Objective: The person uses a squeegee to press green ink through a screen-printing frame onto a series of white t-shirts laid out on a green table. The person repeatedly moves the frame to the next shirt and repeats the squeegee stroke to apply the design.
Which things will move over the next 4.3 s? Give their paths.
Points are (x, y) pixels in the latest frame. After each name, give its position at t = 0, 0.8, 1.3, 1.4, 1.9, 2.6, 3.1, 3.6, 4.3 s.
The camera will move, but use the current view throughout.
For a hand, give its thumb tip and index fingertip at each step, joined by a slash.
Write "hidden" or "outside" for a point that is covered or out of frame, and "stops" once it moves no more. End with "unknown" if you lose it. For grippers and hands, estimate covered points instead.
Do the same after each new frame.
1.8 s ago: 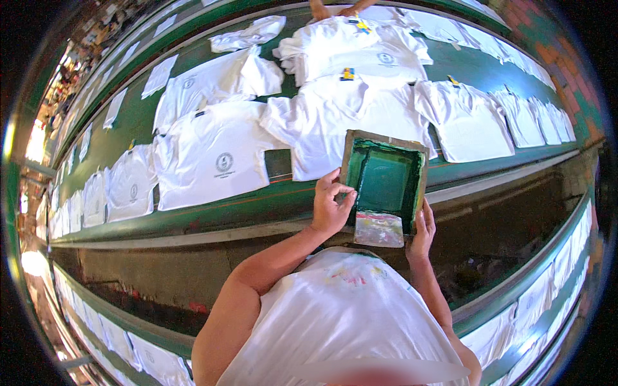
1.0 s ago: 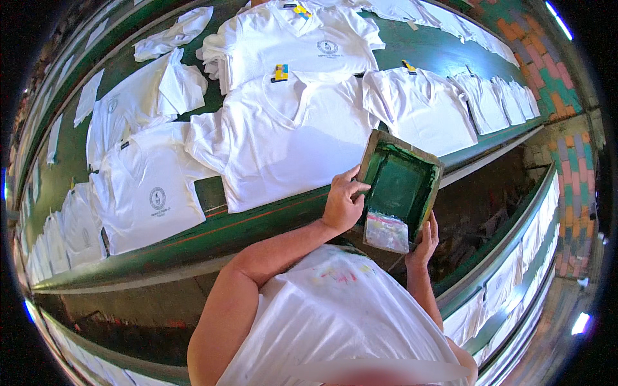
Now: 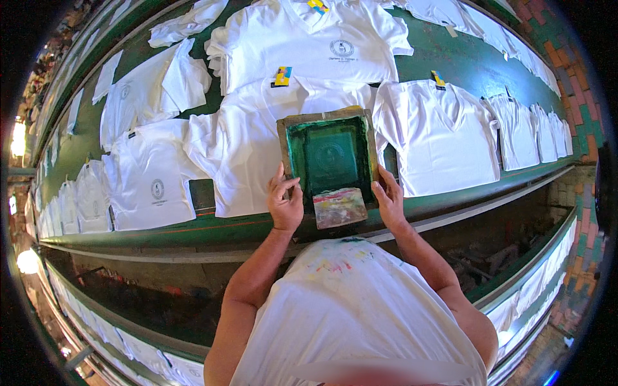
paint-stained squeegee: (340, 207) (335, 207) (334, 205) (334, 204) (335, 204) (330, 163) (327, 162) (330, 166) (330, 179)
left hand: (295, 185)/(296, 180) (292, 184)/(291, 182) (291, 182)/(290, 180) (291, 182)/(291, 181) (288, 177)/(279, 158) (284, 156)/(299, 119) stops
right hand: (372, 183)/(377, 166) (372, 182)/(371, 165) (370, 180)/(369, 162) (369, 180)/(369, 162) (368, 187)/(369, 170) (347, 166)/(332, 158) (345, 171)/(325, 160) (349, 166)/(329, 158) (350, 178)/(329, 171)

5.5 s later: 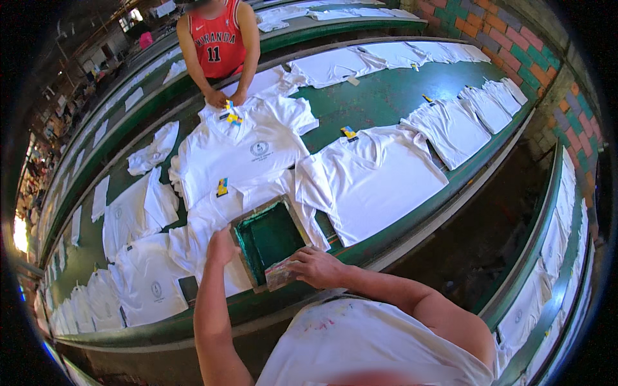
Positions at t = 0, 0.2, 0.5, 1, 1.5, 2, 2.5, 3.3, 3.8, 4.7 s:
wooden screen-printing frame with green ink: (270, 241) (271, 241) (273, 241) (273, 241) (332, 209) (436, 182) (403, 182) (397, 183) stops
paint-stained squeegee: (284, 274) (286, 272) (286, 272) (289, 277) (355, 248) (448, 210) (425, 203) (420, 204) (419, 206) (424, 194)
left hand: (238, 248)/(230, 226) (241, 255)/(231, 246) (252, 263)/(245, 250) (251, 267)/(250, 260) (304, 239)/(300, 231) (415, 198)/(416, 187) (388, 205)/(388, 197) (381, 205)/(379, 203) (379, 207)/(378, 205) (367, 187)/(367, 157)
right hand: (300, 278)/(287, 265) (312, 261)/(304, 249) (316, 248)/(312, 233) (311, 240)/(312, 225) (374, 213)/(372, 198) (463, 191)/(460, 185) (433, 183)/(429, 174) (430, 183)/(424, 173) (428, 185)/(423, 173) (430, 203)/(420, 196)

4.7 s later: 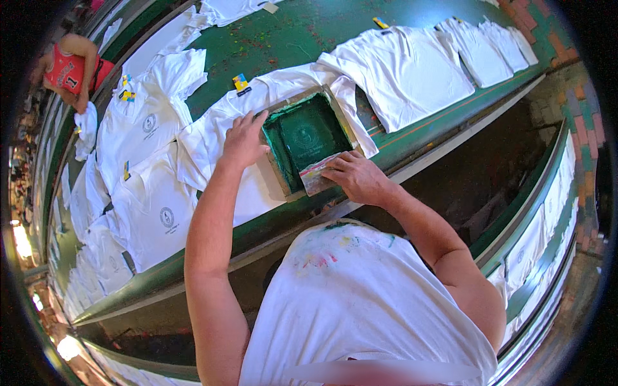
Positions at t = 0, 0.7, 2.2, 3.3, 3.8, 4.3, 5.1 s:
wooden screen-printing frame with green ink: (306, 141) (314, 142) (309, 142) (304, 143) (305, 141) (328, 135) (447, 164)
paint-stained squeegee: (323, 174) (303, 122) (321, 173) (321, 175) (323, 177) (350, 177) (437, 208)
left hand: (264, 150)/(264, 112) (267, 147)/(271, 111) (263, 151)/(266, 113) (261, 154)/(243, 138) (272, 167)/(260, 153) (297, 160)/(289, 147) (422, 161)/(419, 159)
right hand: (339, 182)/(325, 171) (320, 121)/(305, 114) (340, 174)/(317, 169) (334, 183)/(316, 175) (354, 143)/(350, 121) (373, 135)/(369, 116) (476, 189)/(472, 175)

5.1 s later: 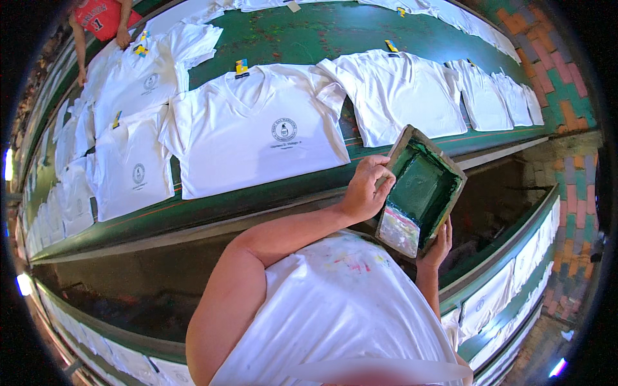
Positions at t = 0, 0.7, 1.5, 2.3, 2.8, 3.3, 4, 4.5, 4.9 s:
wooden screen-printing frame with green ink: (418, 190) (453, 151) (466, 162) (412, 111) (410, 111) (410, 110) (411, 110) stops
paint-stained squeegee: (398, 232) (448, 194) (453, 192) (426, 142) (424, 142) (423, 142) (430, 135) (425, 115) (418, 91)
left hand: (391, 179)/(388, 177) (437, 156)/(434, 152) (446, 157)/(453, 147) (393, 128)/(395, 122) (390, 129)/(391, 123) (390, 129)/(391, 124) (383, 109)/(387, 85) (383, 103)/(392, 80) (383, 104)/(392, 79)
right hand: (444, 223)/(443, 210) (477, 177)/(470, 167) (483, 189)/(479, 182) (439, 126)/(437, 116) (437, 126)/(437, 116) (438, 126)/(437, 116) (438, 145)/(434, 134) (432, 119)/(422, 114) (424, 100)/(413, 91)

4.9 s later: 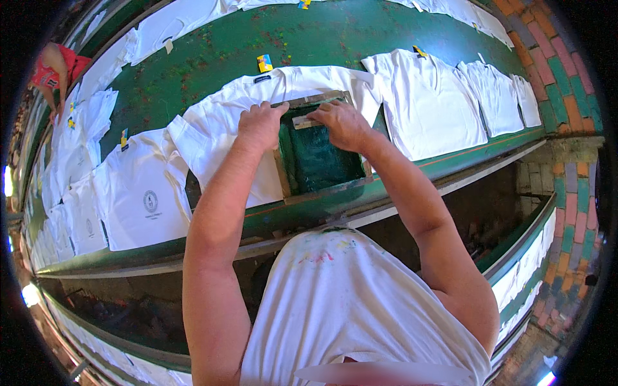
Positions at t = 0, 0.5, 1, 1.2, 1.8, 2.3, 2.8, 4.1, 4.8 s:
wooden screen-printing frame with green ink: (321, 147) (319, 146) (316, 145) (315, 145) (315, 146) (319, 143) (326, 139) (294, 134) (296, 139)
paint-stained squeegee: (312, 120) (324, 182) (313, 145) (320, 179) (305, 123) (320, 176) (328, 181) (314, 178) (314, 178)
left hand: (271, 143)/(285, 105) (271, 141)/(285, 105) (268, 142)/(283, 105) (266, 143)/(280, 105) (264, 142)/(279, 106) (271, 137)/(285, 103) (283, 121)/(288, 108) (254, 137)/(247, 130) (266, 155)/(252, 155)
right hand: (331, 127)/(313, 117) (343, 183)/(325, 175) (334, 152)/(316, 143) (333, 182)/(321, 176) (319, 127)/(313, 122) (338, 182)/(320, 170) (337, 200)/(326, 181) (442, 201)/(440, 195) (447, 193)/(445, 187)

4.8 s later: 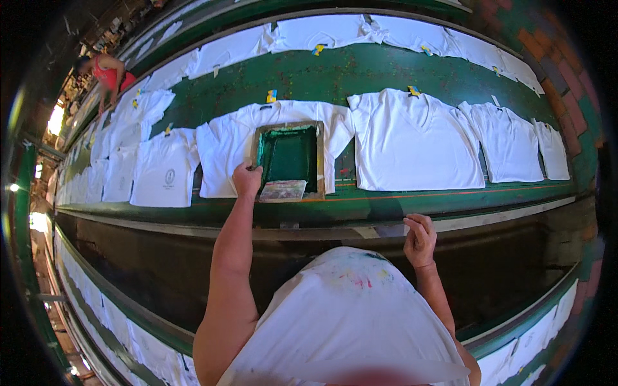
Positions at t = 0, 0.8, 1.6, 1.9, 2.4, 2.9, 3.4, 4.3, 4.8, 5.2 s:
wooden screen-printing frame with green ink: (289, 161) (288, 165) (435, 168) (465, 178) (438, 161) (438, 159) (436, 159) (433, 157) (439, 161) (441, 163)
paint-stained squeegee: (283, 190) (288, 206) (432, 209) (463, 213) (443, 199) (443, 197) (440, 198) (447, 185) (444, 181) (444, 145)
left hand: (260, 168)/(251, 166) (257, 178)/(249, 172) (405, 178)/(401, 156) (439, 183)/(440, 170) (414, 176)/(414, 169) (413, 175)/(414, 169) (411, 176)/(411, 170) (401, 149)/(408, 119) (408, 144)/(421, 124) (408, 140)/(419, 125)
right hand: (413, 230)/(406, 220) (321, 193)/(330, 169) (464, 194)/(468, 182) (489, 199)/(491, 189) (467, 180)/(469, 170) (465, 179)/(468, 168) (466, 179)/(466, 168) (456, 200)/(454, 185) (459, 187)/(451, 178) (458, 149)/(450, 143)

